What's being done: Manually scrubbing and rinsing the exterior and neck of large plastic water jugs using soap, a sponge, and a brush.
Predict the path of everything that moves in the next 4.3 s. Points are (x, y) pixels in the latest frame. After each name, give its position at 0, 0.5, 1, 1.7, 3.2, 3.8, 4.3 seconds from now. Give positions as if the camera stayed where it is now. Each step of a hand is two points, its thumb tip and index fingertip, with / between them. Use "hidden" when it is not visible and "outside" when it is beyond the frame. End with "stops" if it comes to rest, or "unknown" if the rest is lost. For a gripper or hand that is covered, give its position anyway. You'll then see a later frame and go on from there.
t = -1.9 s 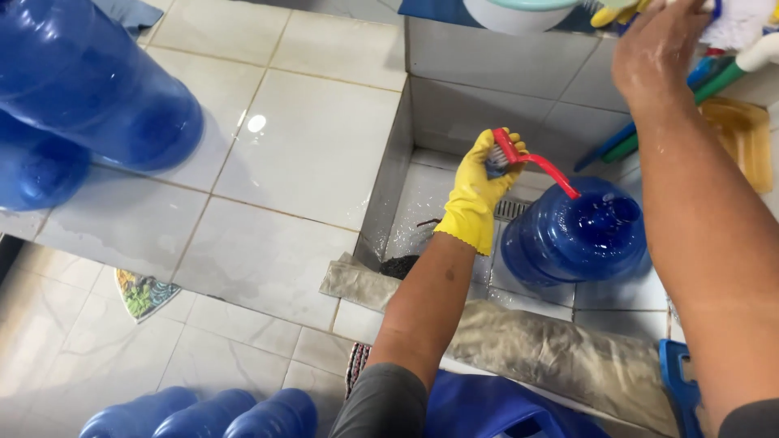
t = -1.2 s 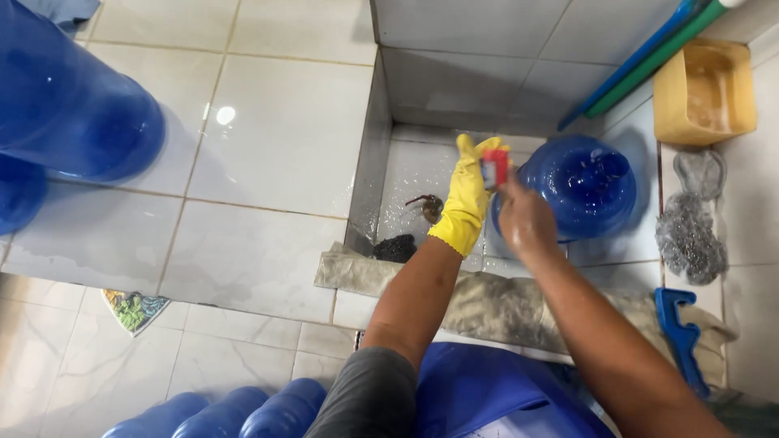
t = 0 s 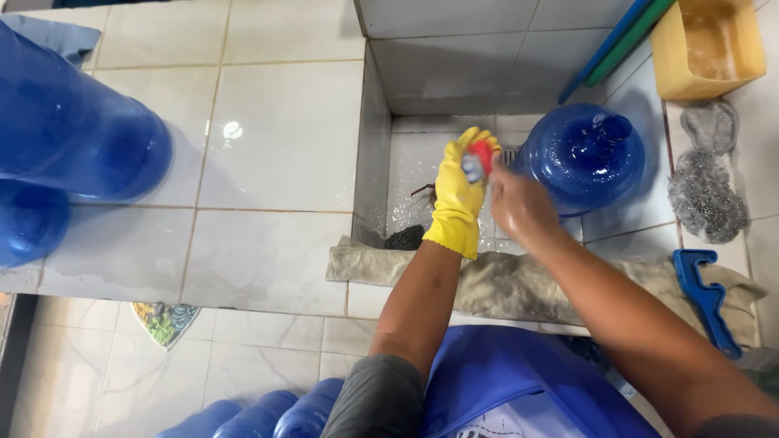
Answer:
red hand brush: (483, 157) (485, 180) (466, 177) (487, 156) (470, 164) (468, 164) (473, 155)
small blue jug cap: (472, 168) (468, 166) (460, 165) (476, 179) (459, 174) (457, 181) (464, 182)
left hand: (454, 140)/(468, 131) (446, 135)/(476, 129) (428, 139)/(479, 139) (441, 148)/(487, 150) (444, 143)/(458, 146) (452, 154)/(465, 150) (456, 147)/(474, 142)
right hand: (495, 190)/(486, 172) (504, 202)/(491, 186) (493, 201)/(480, 185) (499, 186)/(489, 171) (487, 189)/(474, 175) (491, 186)/(480, 169) (489, 179)/(478, 164)

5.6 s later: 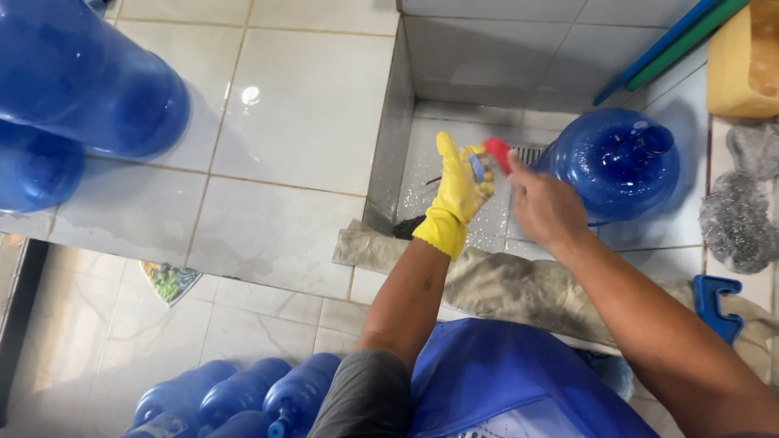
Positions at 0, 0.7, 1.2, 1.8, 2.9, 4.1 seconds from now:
red hand brush: (499, 155) (492, 157) (486, 172) (499, 184) (568, 173) (522, 184)
small blue jug cap: (477, 168) (486, 175) (473, 167) (475, 176) (524, 174) (498, 151)
left hand: (438, 132)/(490, 142) (471, 132)/(493, 135) (468, 130)/(493, 129) (471, 142)/(490, 132) (484, 146)/(532, 151) (503, 118)/(527, 119)
right hand: (512, 188)/(499, 166) (505, 197)/(490, 177) (515, 194)/(496, 170) (528, 211)/(507, 184) (590, 210)/(570, 183) (546, 197)/(543, 180)

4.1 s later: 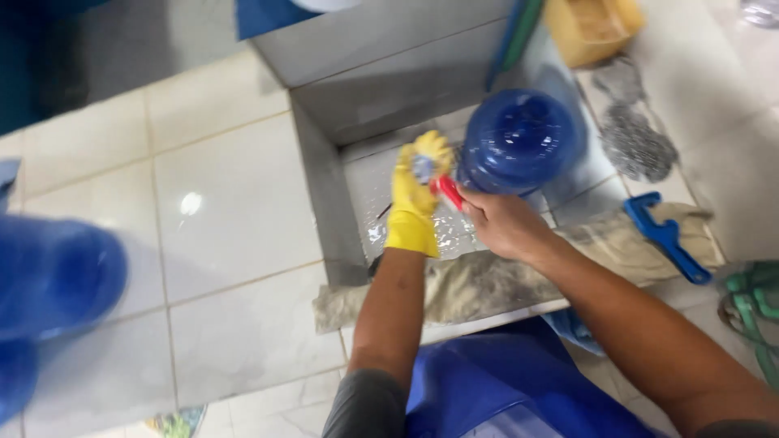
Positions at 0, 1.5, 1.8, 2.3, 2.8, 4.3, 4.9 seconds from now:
small blue jug cap: (422, 168) (387, 109) (381, 84) (390, 126) (390, 129) hidden (396, 147)
left hand: (413, 140)/(433, 132) (360, 102)/(377, 80) (355, 83)/(368, 62) (356, 99)/(382, 91) (375, 103)/(386, 107) (368, 132)/(383, 123) (378, 140)/(384, 125)

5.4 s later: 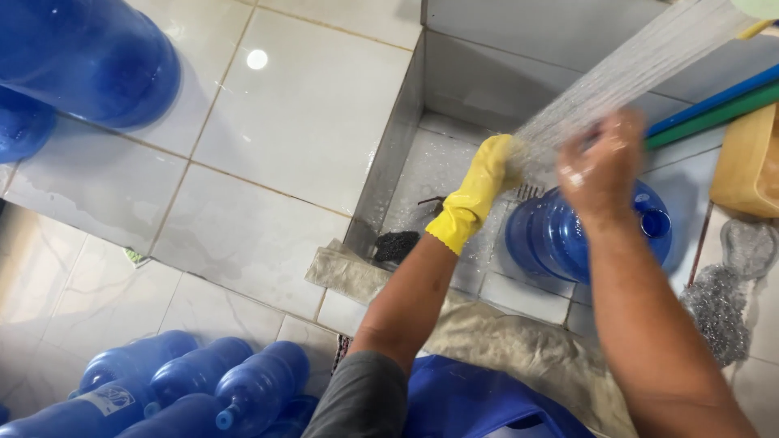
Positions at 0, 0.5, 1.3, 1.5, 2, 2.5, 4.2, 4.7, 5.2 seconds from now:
small blue jug cap: (487, 176) (482, 183) (533, 235) (532, 242) (549, 199) (584, 60) hidden hidden hidden
large blue water jug: (572, 234) (572, 234) (572, 234) (572, 234) (572, 234) (572, 234) (629, 249) (551, 247) (556, 249)
long blue-handled bottle brush: (706, 103) (706, 103) (706, 103) (706, 103) (706, 103) (706, 103) outside outside (604, 363)
yellow tap handle: (757, 28) (730, 29) (746, 30) (750, 30) (760, 30) stops
left hand: (511, 142)/(518, 138) (490, 159)/(502, 153) (447, 225)/(448, 220) (439, 263)/(417, 249) (438, 264)/(423, 248) (432, 257)/(420, 251) (642, 244)/(634, 227) (510, 285)/(504, 276) (589, 277)/(601, 293)
right hand: (582, 139)/(592, 131) (763, 26)/(701, 34) (543, 242)/(546, 244) (530, 256)/(537, 247) (554, 210)/(558, 195) (585, 77)/(595, 109) outside outside (602, 373)/(603, 395)

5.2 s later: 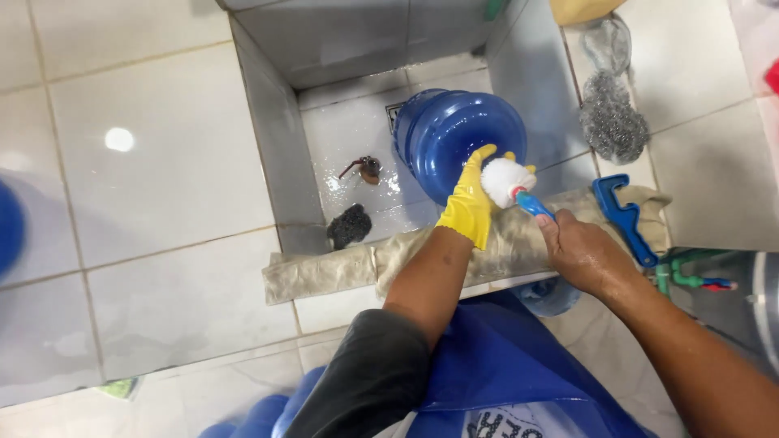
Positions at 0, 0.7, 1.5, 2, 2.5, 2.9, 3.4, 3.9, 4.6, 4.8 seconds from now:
large blue water jug: (458, 141) (468, 137) (477, 123) (482, 120) (460, 110) (433, 100) (426, 92) (428, 91) (420, 94) (418, 94)
long blue-handled bottle brush: (536, 208) (538, 178) (554, 228) (526, 186) (527, 198) (511, 205) (515, 201) (503, 207) (500, 213) (502, 216)
left hand: (497, 148)/(514, 154) (522, 137)/(536, 149) (522, 145)/(527, 155) (508, 151)/(521, 179) (518, 160)/(514, 167) (491, 145)/(491, 151) (489, 141)/(485, 145) (483, 143)/(483, 148) (480, 140)/(474, 146) (475, 134)/(473, 139)
right hand: (541, 217)/(557, 235) (541, 177)/(554, 206) (587, 266)/(597, 262) (524, 198)/(531, 195) (530, 206)/(538, 229) (523, 209)/(523, 231) (529, 216)/(526, 237) (529, 230)/(526, 252) (531, 239)/(529, 267) (538, 251)/(535, 277)

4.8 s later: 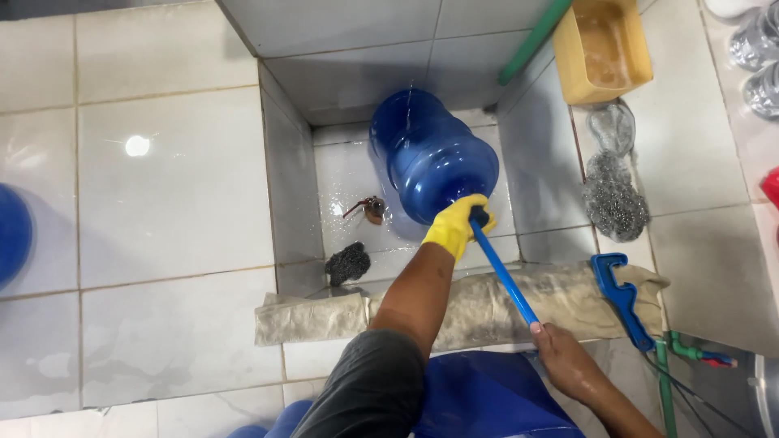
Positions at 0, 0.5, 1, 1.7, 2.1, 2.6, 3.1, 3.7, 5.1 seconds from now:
large blue water jug: (435, 158) (439, 150) (445, 156) (441, 157) (438, 153) (430, 164) (445, 175) (465, 172) (482, 179)
long blue-handled bottle brush: (505, 277) (501, 277) (526, 301) (513, 294) (506, 299) (525, 300) (535, 277) (677, 137) (557, 9)
left hand: (486, 196)/(483, 199) (485, 200)/(482, 207) (485, 199)/(483, 203) (482, 197)/(481, 203) (483, 199)/(480, 202) (479, 181)/(479, 190) (503, 196)/(500, 203) (493, 216)/(478, 220) (336, 208)/(340, 204)
right hand: (538, 320)/(534, 346) (536, 322)/(536, 348) (551, 356)/(549, 385) (534, 338)/(530, 368) (543, 354)/(542, 380) (568, 384)/(584, 397) (545, 317)/(550, 331) (651, 161)/(651, 167) (591, 87)/(538, 82)

